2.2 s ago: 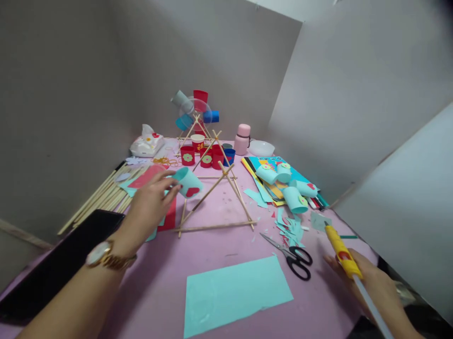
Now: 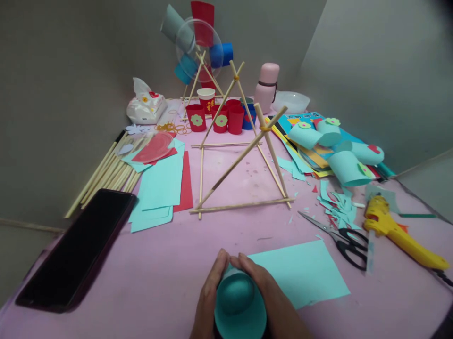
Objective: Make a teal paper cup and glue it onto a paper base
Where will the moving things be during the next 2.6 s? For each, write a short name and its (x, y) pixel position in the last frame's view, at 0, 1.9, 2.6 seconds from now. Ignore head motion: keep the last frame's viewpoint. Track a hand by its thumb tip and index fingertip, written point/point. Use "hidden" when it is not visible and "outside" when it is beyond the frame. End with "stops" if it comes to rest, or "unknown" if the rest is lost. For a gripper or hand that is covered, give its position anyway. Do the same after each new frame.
teal paper cup: (239, 303) (251, 304) (246, 310)
right hand: (245, 302)/(240, 260) (284, 324)/(291, 270) (399, 250)/(405, 228)

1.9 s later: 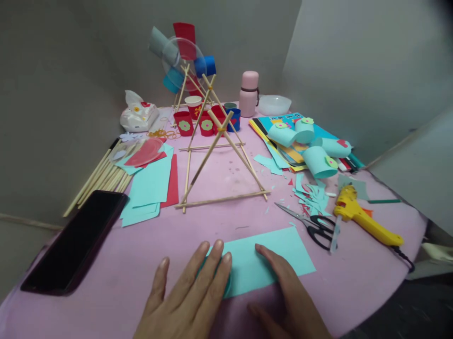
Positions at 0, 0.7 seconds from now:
left hand: (235, 331)/(231, 260) (206, 306)/(210, 271)
right hand: (256, 301)/(261, 253) (364, 234)/(372, 214)

